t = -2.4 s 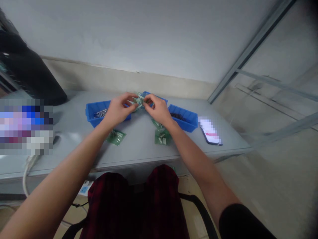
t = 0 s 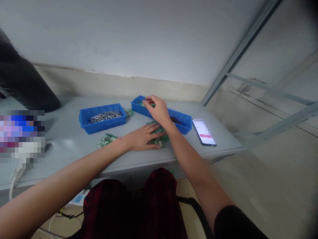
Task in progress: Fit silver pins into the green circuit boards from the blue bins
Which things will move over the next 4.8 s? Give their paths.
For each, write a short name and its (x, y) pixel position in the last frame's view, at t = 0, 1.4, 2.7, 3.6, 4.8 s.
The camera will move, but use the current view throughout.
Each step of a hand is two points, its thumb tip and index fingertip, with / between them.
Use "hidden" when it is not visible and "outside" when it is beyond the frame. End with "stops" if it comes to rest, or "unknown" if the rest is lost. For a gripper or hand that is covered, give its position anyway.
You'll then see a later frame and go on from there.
green circuit board: (107, 140) (130, 138) (114, 91) (131, 131) (130, 133)
green circuit board: (157, 141) (141, 138) stops
green circuit board: (129, 114) (134, 119) (131, 119) (134, 117) hidden
left hand: (160, 149)/(166, 135) (128, 139)/(130, 134) (115, 94)/(115, 97) (132, 132)/(128, 133) (133, 114)/(133, 115)
right hand: (143, 101)/(144, 101) (132, 122)/(135, 120) (132, 121)/(128, 120) (138, 122)/(136, 123) (135, 106)/(134, 108)

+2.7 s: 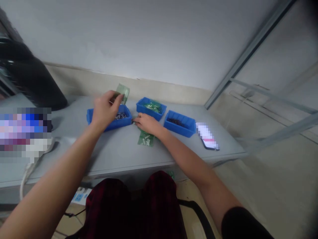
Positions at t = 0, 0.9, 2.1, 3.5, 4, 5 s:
green circuit board: (122, 94) (136, 133) stops
green circuit board: (135, 120) (138, 119) hidden (142, 118) stops
left hand: (123, 96)/(121, 98) (137, 134)/(133, 134) (138, 116)/(138, 117) (139, 116)/(141, 116) (138, 111)/(139, 111) (139, 114)/(140, 113)
right hand: (136, 123)/(132, 122) (142, 123)/(139, 125) (140, 108)/(140, 110) (140, 110)/(140, 111) (143, 109)/(142, 110) (140, 109)/(139, 110)

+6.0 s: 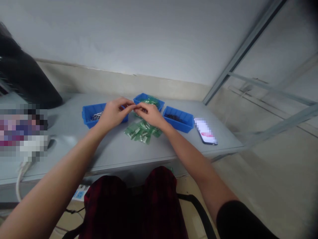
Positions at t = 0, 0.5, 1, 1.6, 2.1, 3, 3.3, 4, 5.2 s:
left hand: (135, 106)/(136, 106) (133, 105)/(134, 105) (135, 111)/(136, 111) (135, 112)/(135, 111) (134, 112)/(135, 113) (133, 112)/(135, 112) (135, 112)/(135, 110) (134, 105)/(133, 105) (134, 109)/(136, 108)
right hand: (134, 111)/(134, 112) (138, 105)/(138, 107) (136, 106)/(136, 107) (134, 109)/(133, 108) (135, 109)/(133, 109) (137, 106)/(132, 114) (140, 102)/(136, 105) (132, 116)/(132, 113) (138, 103)/(137, 107)

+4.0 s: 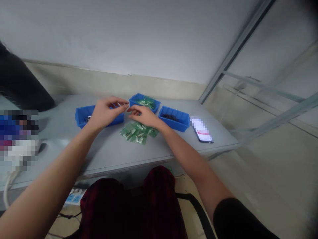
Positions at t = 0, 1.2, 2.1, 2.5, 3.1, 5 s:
left hand: (129, 106)/(128, 105) (130, 109)/(131, 108) (129, 107)/(130, 106) (127, 106)/(130, 105) (129, 111)/(132, 109) (137, 131)/(137, 127)
right hand: (128, 116)/(127, 113) (133, 103)/(132, 107) (133, 105)/(134, 106) (132, 108)/(133, 109) (148, 100)/(148, 102) (159, 114)/(163, 114)

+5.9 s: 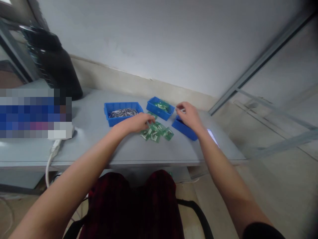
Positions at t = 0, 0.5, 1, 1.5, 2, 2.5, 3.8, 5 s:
green circuit board: (153, 123) (151, 112) (154, 111) (157, 106) (153, 104) (154, 102) (155, 106) (155, 106)
left hand: (147, 125)/(155, 125) (150, 107)/(151, 101) (151, 106)/(150, 108) (152, 102)/(152, 106) (151, 106)/(149, 98) (151, 106)/(148, 106) (153, 108)/(151, 106) (154, 104)/(148, 106)
right hand: (176, 110)/(174, 110) (153, 108)/(155, 113) (154, 107)/(156, 111) (155, 106)/(158, 108) (155, 107)/(157, 107) (157, 105)/(159, 105) (154, 107)/(155, 111) (160, 103)/(158, 109)

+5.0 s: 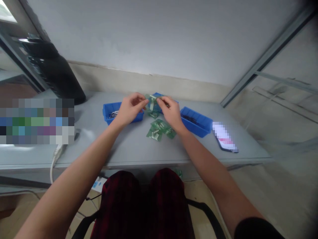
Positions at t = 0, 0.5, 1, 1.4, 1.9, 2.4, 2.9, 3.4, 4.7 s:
left hand: (151, 101)/(146, 104) (147, 97)/(145, 100) (149, 101)/(146, 99) (149, 102)/(147, 98) (150, 103)/(148, 103) (150, 103)/(149, 98) (150, 105)/(148, 109) stops
right hand: (157, 99)/(157, 105) (158, 99)/(154, 99) (155, 102)/(154, 101) (155, 102)/(155, 102) (151, 106)/(151, 101) (151, 108)/(151, 101) (152, 105)/(153, 105) (155, 101)/(160, 112) (156, 101)/(159, 110)

